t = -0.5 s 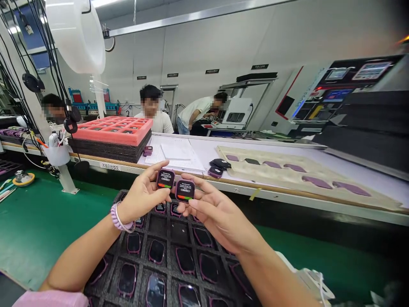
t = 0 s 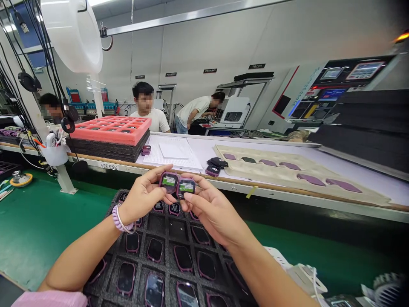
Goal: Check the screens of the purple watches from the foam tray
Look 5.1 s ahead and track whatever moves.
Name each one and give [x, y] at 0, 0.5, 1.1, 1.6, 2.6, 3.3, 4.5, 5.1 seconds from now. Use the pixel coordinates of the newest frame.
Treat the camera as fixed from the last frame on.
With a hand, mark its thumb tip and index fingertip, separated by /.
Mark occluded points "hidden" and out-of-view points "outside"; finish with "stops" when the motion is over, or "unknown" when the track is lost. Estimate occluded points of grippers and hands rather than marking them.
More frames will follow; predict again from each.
purple smartwatch: [169, 182] [171, 183] [172, 153] [168, 156] [168, 156] [165, 154] [156, 150] [152, 146]
purple smartwatch: [187, 188] [188, 187] [195, 154] [192, 156] [190, 156] [196, 154] [223, 149] [209, 144]
left hand: [170, 192]/[174, 165] [172, 183]/[176, 165] [175, 163]/[176, 139] [174, 168]/[173, 143] [174, 168]/[172, 142] [171, 166]/[170, 139] [162, 160]/[157, 134] [158, 157]/[153, 132]
right hand: [183, 192]/[181, 177] [183, 184]/[182, 174] [203, 148]/[194, 144] [189, 165]/[190, 144] [187, 166]/[187, 144] [193, 163]/[194, 143] [219, 159]/[223, 139] [208, 155]/[209, 134]

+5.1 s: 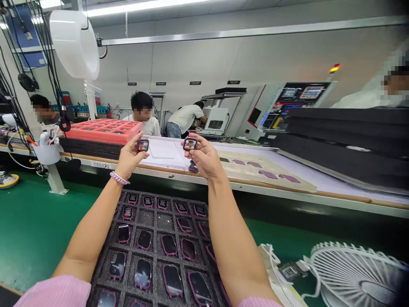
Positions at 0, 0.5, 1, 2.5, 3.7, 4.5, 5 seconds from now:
purple smartwatch: [142, 145] [143, 146] [145, 145] [147, 148] hidden hidden [151, 194]
purple smartwatch: [190, 144] [183, 149] [178, 149] [176, 152] hidden hidden [173, 202]
right hand: [189, 152]/[189, 135] [181, 155]/[181, 141] [178, 156]/[176, 141] [176, 153]/[174, 143] unknown

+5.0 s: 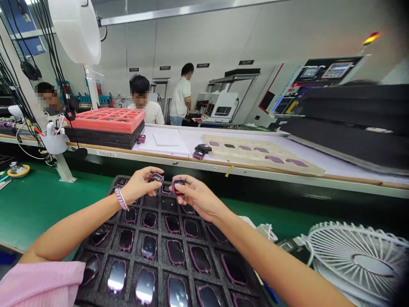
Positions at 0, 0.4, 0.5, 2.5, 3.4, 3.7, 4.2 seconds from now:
purple smartwatch: [157, 178] [152, 198] [152, 201] stops
purple smartwatch: [178, 186] [170, 198] [169, 200] [171, 205] stops
purple smartwatch: [188, 208] hidden hidden [153, 176] [152, 181] stops
purple smartwatch: hidden hidden hidden [170, 179] [168, 187] stops
left hand: [162, 184]/[163, 173] [154, 207]/[155, 194] [153, 208]/[155, 196] [163, 180]/[158, 170] [156, 186]/[157, 173] stops
right hand: [175, 184]/[174, 179] [169, 206]/[164, 192] [168, 207]/[164, 194] [177, 183]/[166, 172] [173, 187]/[166, 179] stops

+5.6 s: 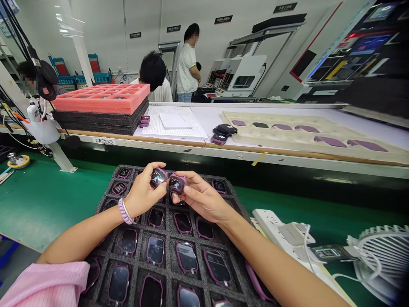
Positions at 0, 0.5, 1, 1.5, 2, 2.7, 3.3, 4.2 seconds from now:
purple smartwatch: [158, 177] [161, 176] [164, 176] [165, 180] [166, 179] [167, 179] [169, 181] [166, 178]
purple smartwatch: [177, 184] [176, 179] [181, 178] [182, 179] [183, 180] [185, 178] [186, 181] [183, 178]
left hand: [164, 183]/[165, 166] [167, 179]/[162, 164] [166, 180]/[166, 167] [169, 184]/[168, 172] [170, 184]/[168, 172] [170, 185]/[169, 170] [170, 183]/[172, 171] [172, 181]/[170, 168]
right hand: [184, 188]/[177, 175] [184, 178]/[174, 168] [182, 183]/[178, 170] [182, 182]/[177, 170] [182, 186]/[177, 171] [181, 187]/[180, 169] [183, 179]/[180, 171] [183, 183]/[179, 170]

